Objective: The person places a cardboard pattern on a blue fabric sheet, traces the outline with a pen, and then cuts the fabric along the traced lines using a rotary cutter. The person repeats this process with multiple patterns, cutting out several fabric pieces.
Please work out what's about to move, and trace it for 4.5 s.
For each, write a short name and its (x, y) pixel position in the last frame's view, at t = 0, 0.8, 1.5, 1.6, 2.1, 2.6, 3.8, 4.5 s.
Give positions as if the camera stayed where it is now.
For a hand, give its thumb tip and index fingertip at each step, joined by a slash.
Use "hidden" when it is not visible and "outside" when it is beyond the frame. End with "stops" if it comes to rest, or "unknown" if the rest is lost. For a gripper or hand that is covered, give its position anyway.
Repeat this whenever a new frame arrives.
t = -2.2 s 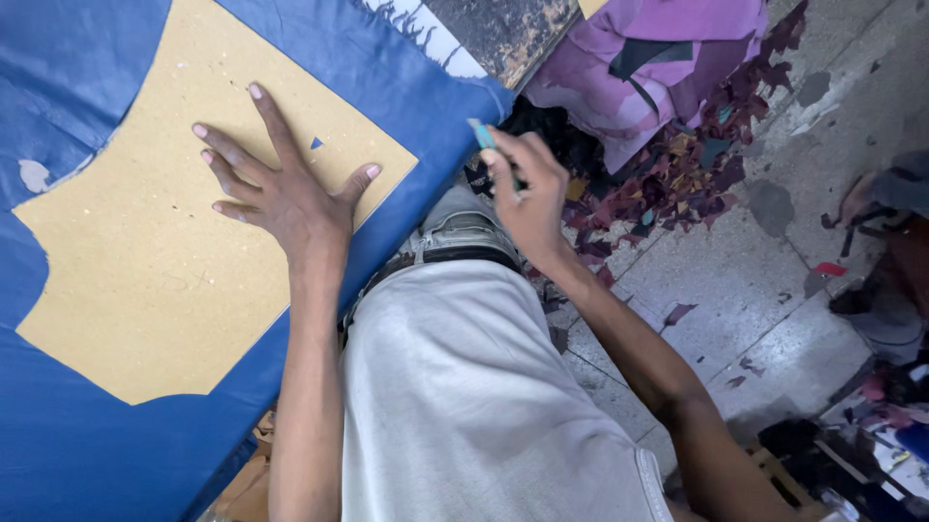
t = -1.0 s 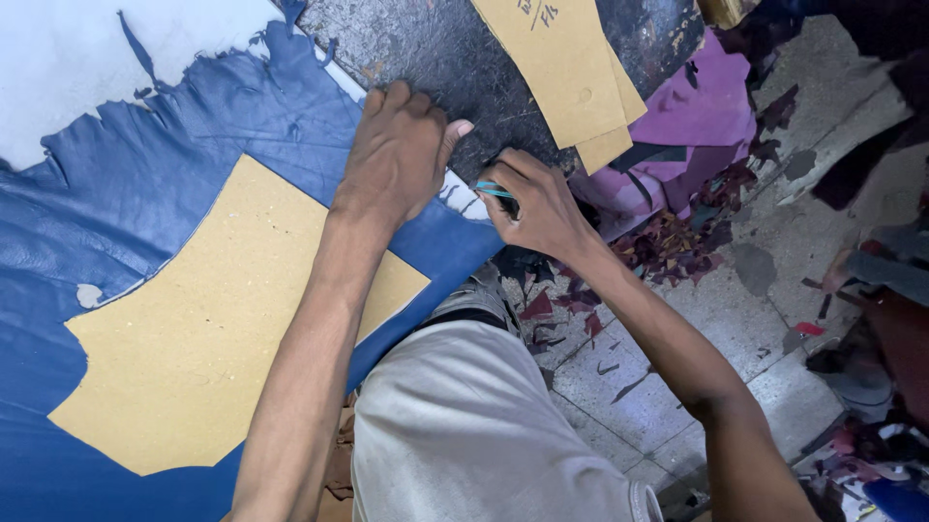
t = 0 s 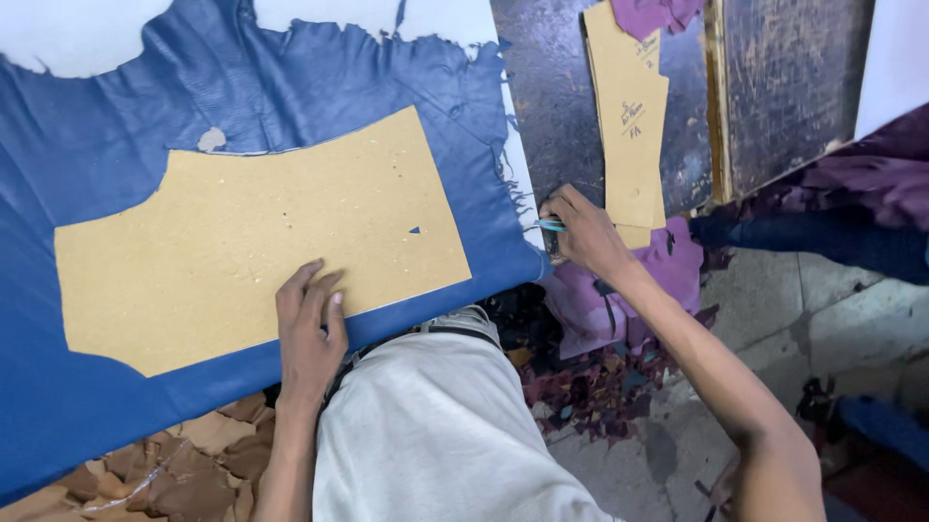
teal cutting knife: (549, 225) (541, 216) (516, 254) (477, 274) (473, 216) (456, 165) (446, 182) (458, 183)
thin silver marking pen: hidden hidden (457, 229) (416, 235) (432, 203) (406, 150) (410, 159) (415, 167)
left hand: (339, 296)/(338, 276) (345, 288)/(334, 257) (424, 279)/(422, 248) (437, 264)/(442, 248) (423, 225)/(432, 217) (404, 199)/(395, 185) (413, 182)/(368, 108) (410, 184)/(361, 110)
right hand: (565, 229)/(547, 213) (559, 210)/(547, 196) (490, 254)/(489, 247) (448, 267)/(449, 261) (431, 208)/(429, 202) (424, 144)/(422, 146) (441, 167)/(418, 161) (438, 164)/(428, 168)

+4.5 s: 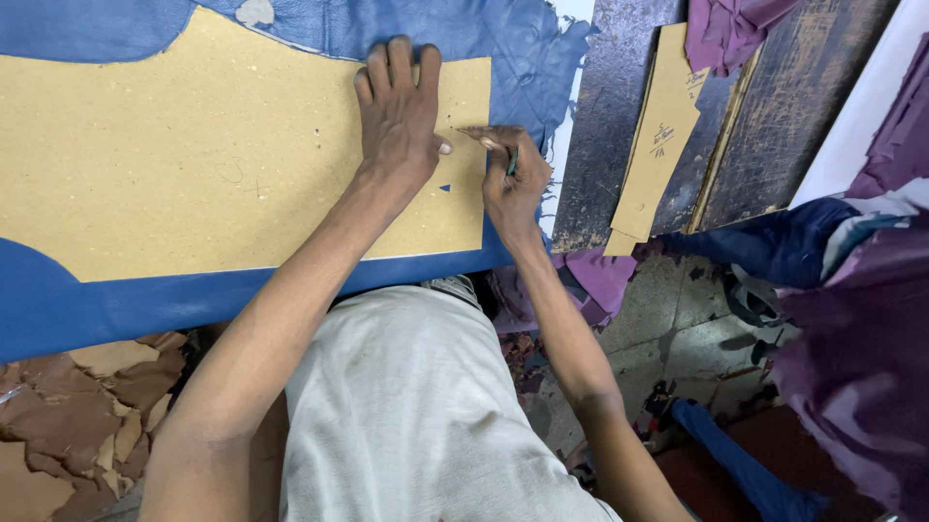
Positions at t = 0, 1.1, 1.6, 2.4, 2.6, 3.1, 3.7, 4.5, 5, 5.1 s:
large tan cardboard pattern: (229, 162) (229, 162) (229, 162) (229, 162) (229, 162) (229, 162) (229, 162) (253, 154) (273, 150) (265, 151)
teal cutting knife: (512, 164) (491, 159) (480, 167) (362, 175) (356, 184) (375, 171) (359, 161) (619, 144) (628, 113) (609, 163)
thin silver marking pen: (473, 135) (469, 134) (444, 132) (338, 150) (336, 151) (342, 144) (331, 134) (610, 128) (653, 101) (662, 96)
left hand: (446, 147)/(429, 55) (369, 196)/(278, 103) (373, 187)/(285, 94) (368, 187)/(284, 98) (370, 185)/(282, 97) (369, 188)/(281, 97) (369, 187)/(281, 98) (141, 170)/outside (61, 137)/outside (0, 132)/outside
right hand: (496, 138)/(488, 140) (486, 145)/(469, 134) (465, 137)/(450, 136) (366, 167)/(335, 148) (366, 173)/(333, 152) (371, 154)/(350, 147) (362, 151)/(333, 137) (611, 133)/(612, 141) (625, 105)/(626, 102) (654, 77)/(652, 76)

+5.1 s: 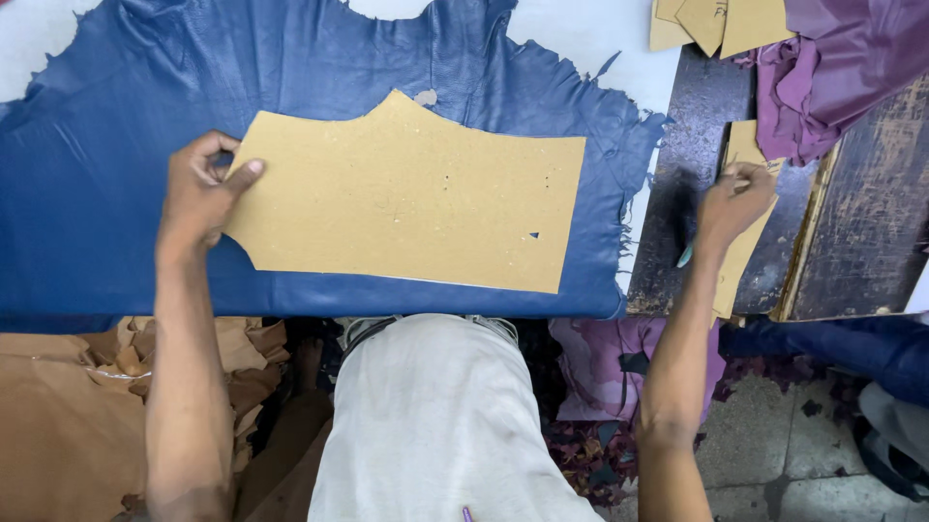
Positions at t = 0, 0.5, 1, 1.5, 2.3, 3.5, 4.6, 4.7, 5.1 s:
large tan cardboard pattern: (406, 199) (137, 121) (185, 150) (179, 172) (178, 187) hidden (196, 193) stops
thin silver marking pen: (743, 181) (658, 182) (550, 249) (496, 227) (465, 216) (462, 212) (468, 207) stops
left hand: (266, 163)/(255, 158) (57, 191)/(64, 202) (112, 211)/(137, 231) (72, 237)/(116, 246) (75, 243)/(112, 250) unknown
right hand: (735, 166)/(733, 165) (678, 168)/(671, 171) (546, 229)/(530, 245) (482, 192)/(471, 208) (446, 203)/(451, 206) (440, 191)/(444, 194) stops

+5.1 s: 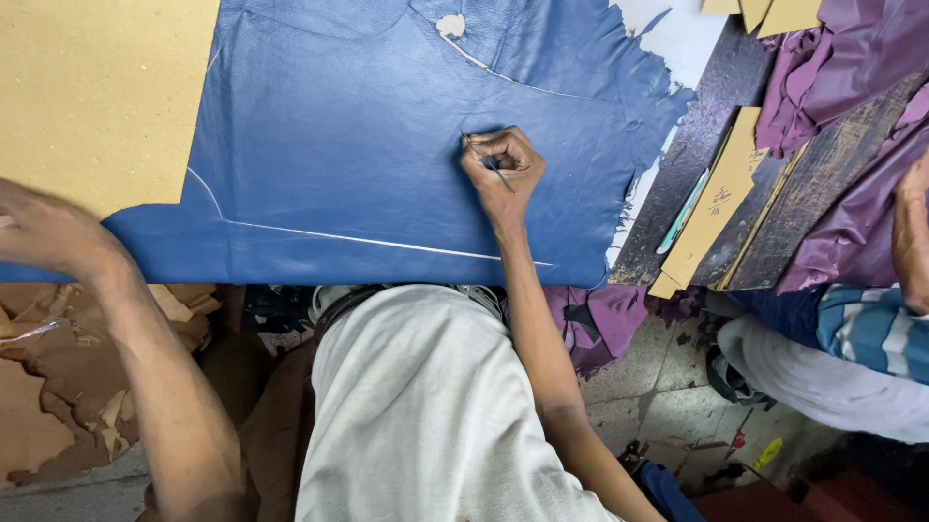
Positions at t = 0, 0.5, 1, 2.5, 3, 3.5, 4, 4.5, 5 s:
large tan cardboard pattern: (99, 99) (99, 101) (84, 85) (87, 72) (70, 85) (79, 73) (76, 7) outside outside
thin silver marking pen: (493, 168) (489, 178) (490, 176) (568, 195) (568, 196) (569, 188) (570, 185) (655, 247) (639, 217)
left hand: outside/(17, 175) outside/(2, 149) outside outside outside outside outside outside outside
right hand: (467, 146)/(474, 149) (464, 158)/(470, 162) (460, 157)/(467, 160) (554, 169)/(561, 179) (554, 171)/(560, 180) (555, 163)/(559, 172) (553, 157)/(559, 164) (652, 249)/(659, 233) (638, 229)/(644, 218)

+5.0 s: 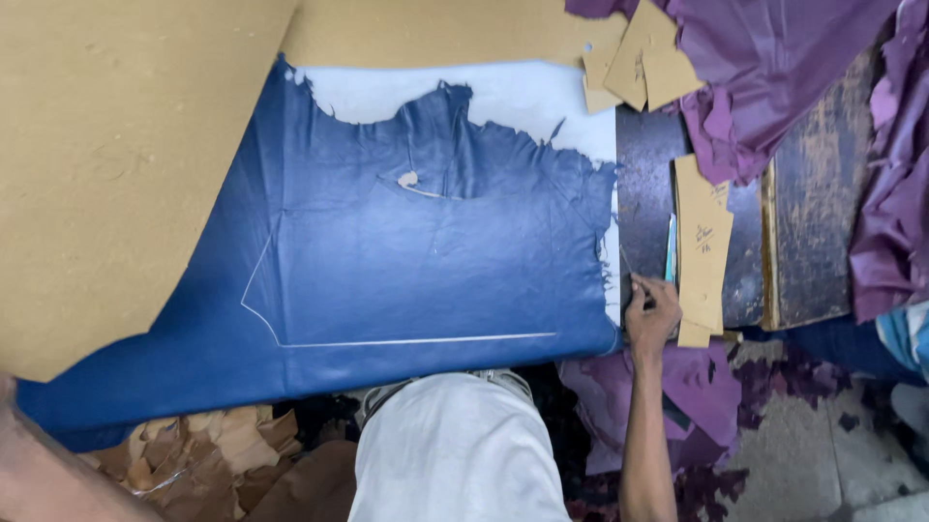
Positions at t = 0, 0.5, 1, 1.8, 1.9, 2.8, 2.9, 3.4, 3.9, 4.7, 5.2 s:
large tan cardboard pattern: (116, 160) outside hidden hidden hidden hidden hidden hidden hidden hidden hidden
shaped blue leather panel: (406, 268) (406, 268) (401, 264) (429, 274) (434, 275) (444, 281) (443, 282) (441, 309) (453, 303) (463, 209) hidden
left hand: (36, 303)/(38, 270) outside unknown
right hand: (638, 287)/(637, 275) (587, 290)/(594, 276) (535, 298)/(558, 301) (577, 297)/(573, 310) (580, 295)/(578, 316) (588, 298)/(589, 316) (588, 300)/(592, 316) (603, 306)/(604, 319) (597, 315)/(601, 319) (629, 202)/(626, 205) (697, 293)/(701, 284)

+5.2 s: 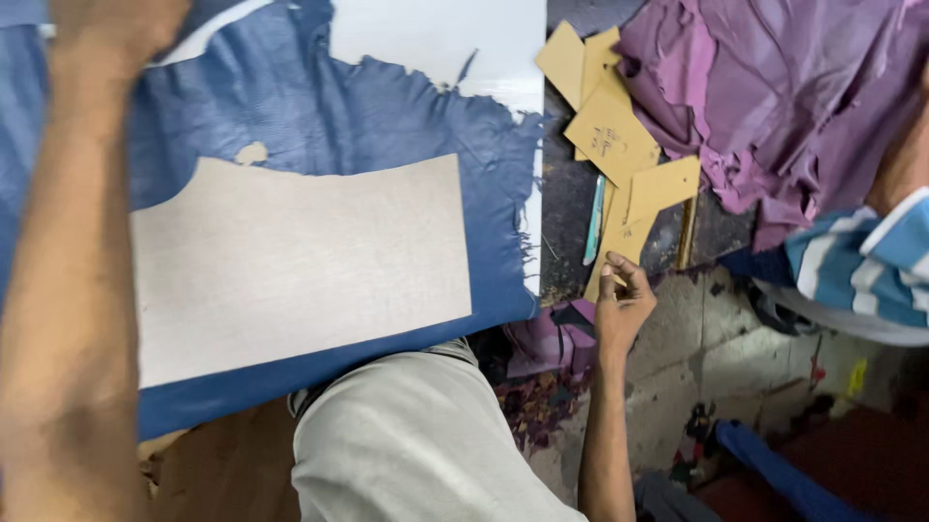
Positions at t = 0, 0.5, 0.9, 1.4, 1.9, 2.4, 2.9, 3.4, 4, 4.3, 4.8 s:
teal cutting knife: (595, 219) (595, 219) (583, 205) (617, 257) (539, 281) (510, 318) (527, 385) (502, 408) (516, 398) stops
thin silver marking pen: hidden (552, 267) hidden hidden hidden hidden hidden (533, 250) stops
small colourful packet: outside outside outside outside (169, 259) (272, 295) (419, 378) (411, 411) (394, 370) (403, 361) hidden
right hand: (605, 263)/(610, 252) (559, 248)/(566, 236) (583, 230)/(598, 218) (595, 259)/(618, 251) (527, 274)/(530, 269) (488, 309)/(487, 303) (514, 370)/(508, 360) (495, 394)/(492, 386) (508, 387)/(505, 380) stops

